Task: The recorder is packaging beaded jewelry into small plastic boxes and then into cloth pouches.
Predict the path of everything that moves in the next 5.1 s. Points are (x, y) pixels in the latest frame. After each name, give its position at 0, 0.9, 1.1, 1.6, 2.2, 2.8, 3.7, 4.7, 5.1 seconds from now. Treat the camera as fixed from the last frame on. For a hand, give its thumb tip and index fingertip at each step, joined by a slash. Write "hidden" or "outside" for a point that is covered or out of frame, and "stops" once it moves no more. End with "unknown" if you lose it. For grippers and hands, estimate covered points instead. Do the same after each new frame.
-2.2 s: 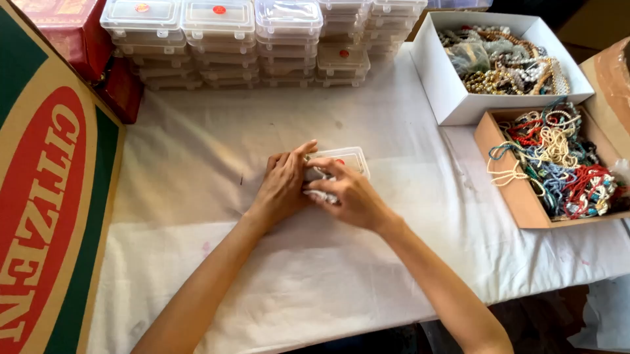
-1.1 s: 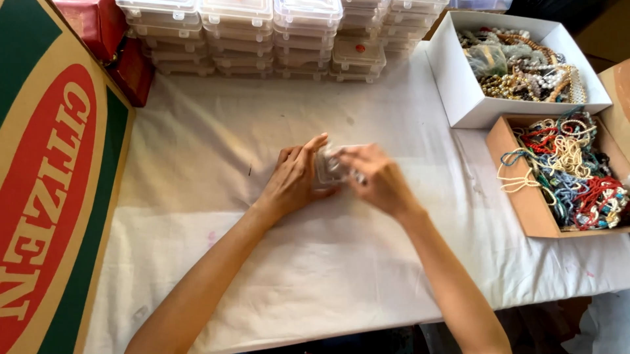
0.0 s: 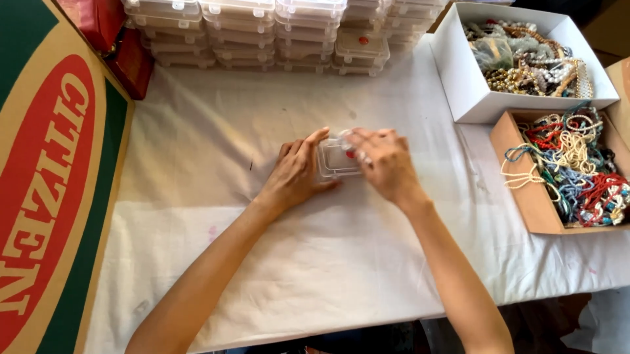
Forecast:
crumpled white cloth: (354, 148) (334, 160) (364, 146) (367, 146) (366, 149) (360, 153) (359, 151) (338, 154) (325, 167)
right hand: (359, 155)/(347, 135) (338, 176)/(331, 161) (367, 156)/(357, 141) (363, 148)/(358, 128) (373, 157)/(362, 146) (359, 158)/(350, 140) (360, 151)/(351, 142) (350, 160)/(339, 147) (330, 184)/(320, 171)

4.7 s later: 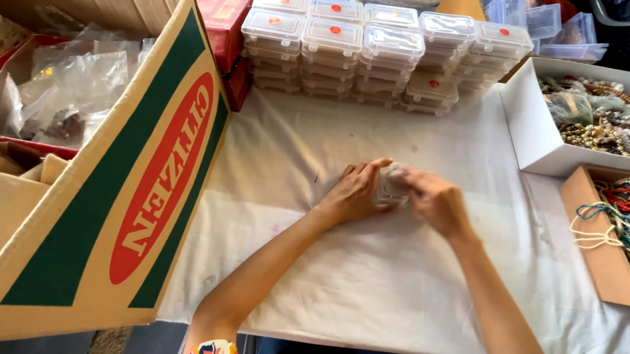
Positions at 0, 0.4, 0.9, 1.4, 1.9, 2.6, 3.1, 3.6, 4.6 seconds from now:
small clear plastic box with red sticker: (402, 185) (407, 187) (407, 188) (407, 188) (403, 187) (391, 176) (446, 131) (435, 71) (423, 70)
crumpled white cloth: (402, 179) (389, 189) (387, 192) (395, 191) (428, 204) (493, 181) stops
left hand: (392, 209)/(387, 160) (384, 206)/(387, 161) (384, 207)/(386, 164) (390, 209)/(388, 162) (389, 209)/(391, 171) (374, 192)/(379, 162) (383, 179)/(383, 150) (385, 188)/(392, 158) (379, 186)/(387, 156)
right hand: (410, 188)/(402, 175) (388, 207)/(381, 193) (389, 210)/(380, 197) (400, 203)/(394, 193) (431, 199)/(428, 201) (389, 201)/(387, 175) (453, 147)/(449, 127) (436, 89)/(433, 76) outside

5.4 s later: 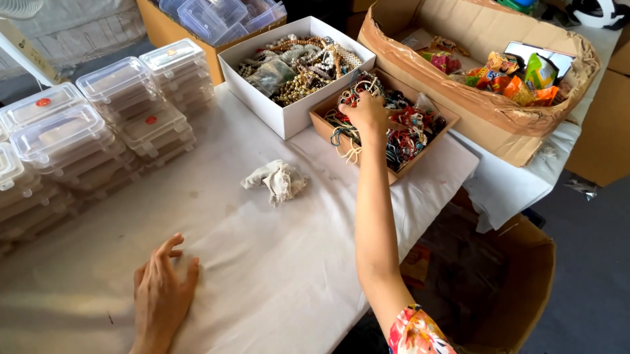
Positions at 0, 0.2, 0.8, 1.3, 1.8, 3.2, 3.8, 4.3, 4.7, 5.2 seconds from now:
dark red beaded necklace: hidden hidden hidden hidden hidden hidden hidden (379, 106) (392, 67) (183, 235)
left hand: (196, 262)/(175, 236) (195, 262)/(174, 237) (193, 261)/(175, 237) (191, 263)/(173, 239) (192, 264)/(171, 240) (189, 264)/(166, 241) (188, 268)/(166, 241) (187, 271)/(168, 246) (186, 271)/(168, 245) (199, 272)/(157, 245)
right hand: (341, 109)/(362, 99) (337, 103)/(354, 93) (344, 87)/(366, 71) (366, 118)/(358, 112) (367, 68)/(367, 59) (379, 99)/(396, 93) (437, 47)/(441, 32) (373, 113)/(377, 106) (417, 36)/(416, 32) (171, 189)/(156, 181)

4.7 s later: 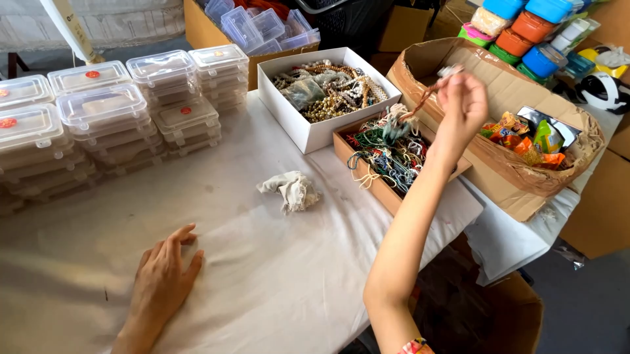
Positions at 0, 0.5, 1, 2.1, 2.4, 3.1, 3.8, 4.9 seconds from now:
dark red beaded necklace: (423, 100) (220, 214) (223, 220) (231, 223) (239, 220) (231, 230) (248, 191) (231, 208)
left hand: (200, 254)/(189, 225) (215, 255)/(183, 223) (190, 238)/(187, 230) (200, 264)/(200, 259) outside outside (226, 249)/(230, 241) (199, 245)/(191, 239)
right hand: (451, 77)/(451, 73) (220, 170)/(207, 161) (216, 182)/(207, 174) (241, 175)/(227, 164) (239, 175)/(228, 161) (227, 186)/(212, 172) (272, 140)/(274, 133) (293, 195)/(283, 178)

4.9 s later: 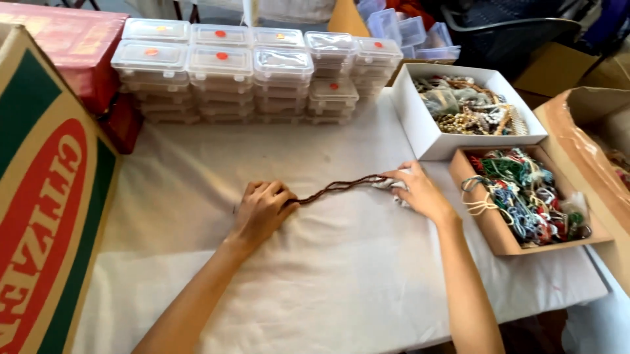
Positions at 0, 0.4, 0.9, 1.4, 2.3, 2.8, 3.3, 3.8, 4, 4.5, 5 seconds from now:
crumpled white cloth: (399, 190) (317, 198) (348, 178) (385, 180) (371, 181) (380, 179) (342, 211) (376, 187) (339, 221) (372, 196) (393, 185)
dark red beaded necklace: (337, 186) (348, 186) (329, 195) (393, 171) (335, 193) (342, 193) (332, 199) (326, 191) (326, 194) (333, 190) (343, 188)
left hand: (300, 208)/(294, 200) (299, 207)/(294, 203) (302, 212)/(296, 206) (303, 210)/(297, 209) (314, 224)/(300, 216) (308, 221)/(302, 218) (317, 242)/(314, 219) (315, 225)/(305, 215) (316, 224)/(311, 205) (307, 207)/(293, 207) (312, 221)/(304, 214)
right hand: (389, 195)/(384, 176) (324, 212)/(310, 193) (367, 182)/(354, 176) (397, 181)/(384, 170) (383, 183)/(370, 170) (390, 182)/(377, 180) (348, 210)/(335, 208) (381, 181)/(376, 178) (340, 210)/(324, 199) (374, 191)/(366, 183) (396, 179)/(389, 165)

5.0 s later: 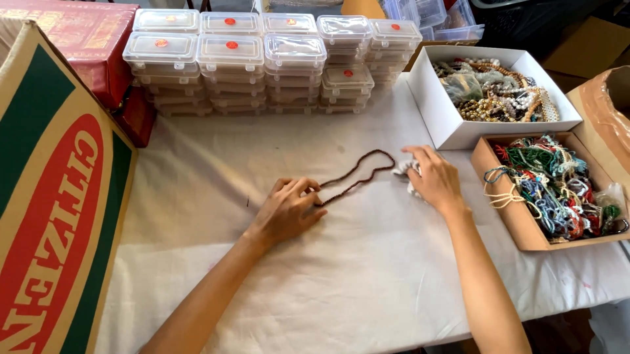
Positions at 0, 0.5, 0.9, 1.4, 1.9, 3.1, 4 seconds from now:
crumpled white cloth: (408, 174) (384, 167) (332, 190) (365, 166) (398, 163) (402, 163) (360, 180)
dark red beaded necklace: (356, 177) (350, 178) (359, 174) (345, 183) (354, 178) (350, 181) (339, 185)
left hand: (324, 211)/(316, 204) (318, 206)/(310, 201) (319, 207)/(313, 201) (318, 204)/(314, 190) (314, 201)/(310, 190) (309, 194)/(306, 189) (310, 198)/(307, 187)
right hand: (411, 167)/(404, 153) (386, 180)/(365, 168) (354, 195)/(329, 183) (371, 174)/(359, 168) (407, 169)/(391, 161) (396, 168)/(395, 158) (363, 188)/(343, 179)

